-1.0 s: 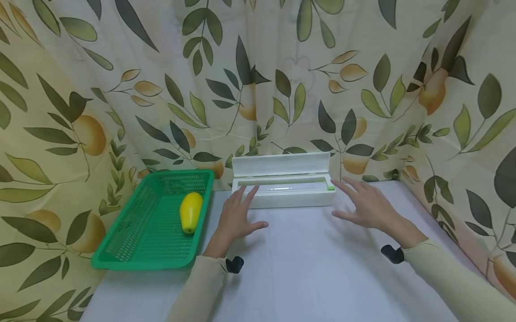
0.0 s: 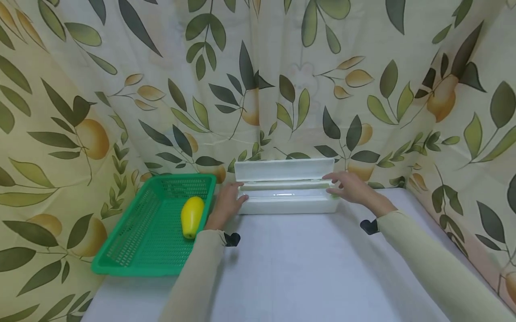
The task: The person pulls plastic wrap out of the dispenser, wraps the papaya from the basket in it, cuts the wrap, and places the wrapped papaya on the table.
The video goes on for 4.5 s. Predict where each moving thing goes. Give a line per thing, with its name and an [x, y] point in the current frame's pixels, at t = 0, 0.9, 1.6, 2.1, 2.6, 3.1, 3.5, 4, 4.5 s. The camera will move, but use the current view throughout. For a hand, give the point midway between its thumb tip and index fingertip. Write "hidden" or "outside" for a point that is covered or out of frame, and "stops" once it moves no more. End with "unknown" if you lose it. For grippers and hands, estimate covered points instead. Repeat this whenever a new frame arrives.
clear plastic wrap sheet: [285, 195] [285, 195] [285, 194] [285, 193] [286, 191] [286, 189] [286, 187] [287, 184] [287, 181]
left hand: [255, 190] [257, 192] [252, 189] [252, 187] [250, 183] [248, 177] [247, 174] [244, 171] [242, 168]
right hand: [334, 186] [329, 189] [334, 187] [335, 185] [338, 182] [342, 177] [344, 174] [347, 171] [350, 167]

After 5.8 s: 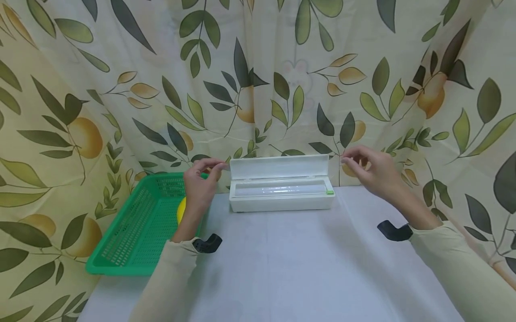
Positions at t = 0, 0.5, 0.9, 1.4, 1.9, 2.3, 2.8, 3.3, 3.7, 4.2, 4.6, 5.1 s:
clear plastic wrap sheet: [282, 175] [283, 175] [283, 173] [284, 174] [286, 181] [286, 195] [287, 226] [286, 244] [285, 247] stops
left hand: [233, 163] [230, 162] [227, 158] [224, 160] [219, 170] [217, 198] [224, 259] [234, 294] [238, 300] [240, 301] [241, 301] [239, 296]
right hand: [352, 160] [357, 158] [361, 156] [367, 157] [376, 172] [381, 200] [374, 263] [362, 297] [355, 300] [349, 292] stops

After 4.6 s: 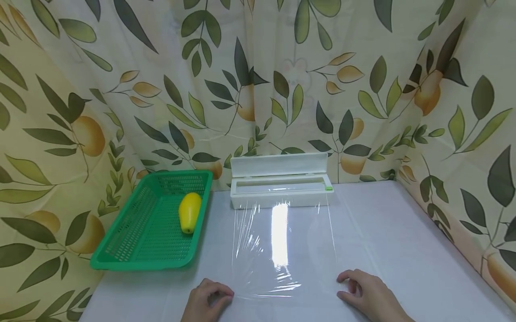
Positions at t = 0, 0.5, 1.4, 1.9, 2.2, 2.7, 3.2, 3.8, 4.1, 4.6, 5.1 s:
left hand: [242, 295] [240, 290] [238, 275] [217, 221] [209, 190] [204, 180] [201, 177] [198, 182] [199, 187] [201, 195] [204, 200]

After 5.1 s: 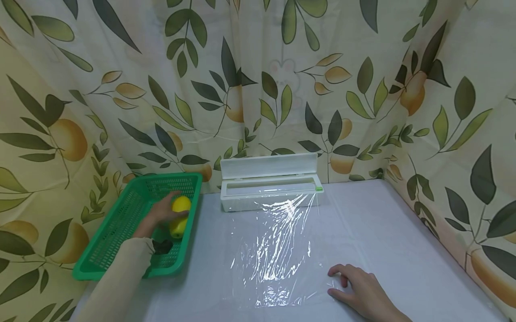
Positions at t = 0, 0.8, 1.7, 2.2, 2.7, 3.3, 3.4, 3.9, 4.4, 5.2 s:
yellow papaya: [180, 216] [179, 216] [173, 207] [165, 195] [168, 185] [197, 181] [204, 181] [230, 190] [249, 204] [273, 234]
left hand: [193, 203] [194, 205] [187, 195] [179, 183] [183, 173] [213, 173] [219, 173] [247, 184] [267, 202] [290, 240]

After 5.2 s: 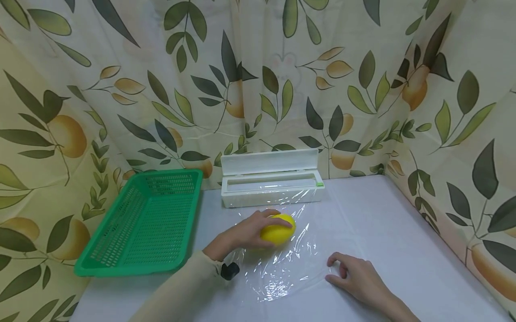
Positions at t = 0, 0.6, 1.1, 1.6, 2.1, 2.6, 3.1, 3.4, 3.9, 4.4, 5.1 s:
clear plastic wrap sheet: [277, 248] [277, 248] [277, 248] [277, 248] [277, 248] [277, 248] [277, 247] [276, 242] [276, 232] [275, 227] [275, 223]
left hand: [292, 237] [295, 239] [295, 236] [284, 229] [253, 261] [244, 296] [240, 295] [237, 290] [236, 257] [242, 227] [241, 216]
right hand: [336, 272] [334, 269] [332, 268] [331, 270] [336, 281] [339, 279] [341, 281] [341, 275] [340, 251] [333, 230] [328, 215]

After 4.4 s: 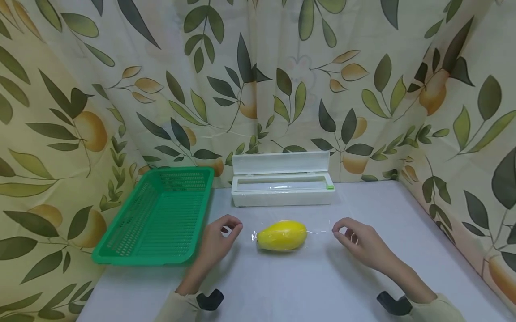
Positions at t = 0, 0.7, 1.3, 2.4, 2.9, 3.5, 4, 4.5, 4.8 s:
left hand: [251, 225] [250, 215] [247, 213] [251, 225] [251, 228] [249, 225] [258, 223] [283, 233] [284, 231]
right hand: [342, 233] [338, 218] [341, 215] [331, 227] [329, 229] [331, 226] [328, 224] [307, 233] [307, 231]

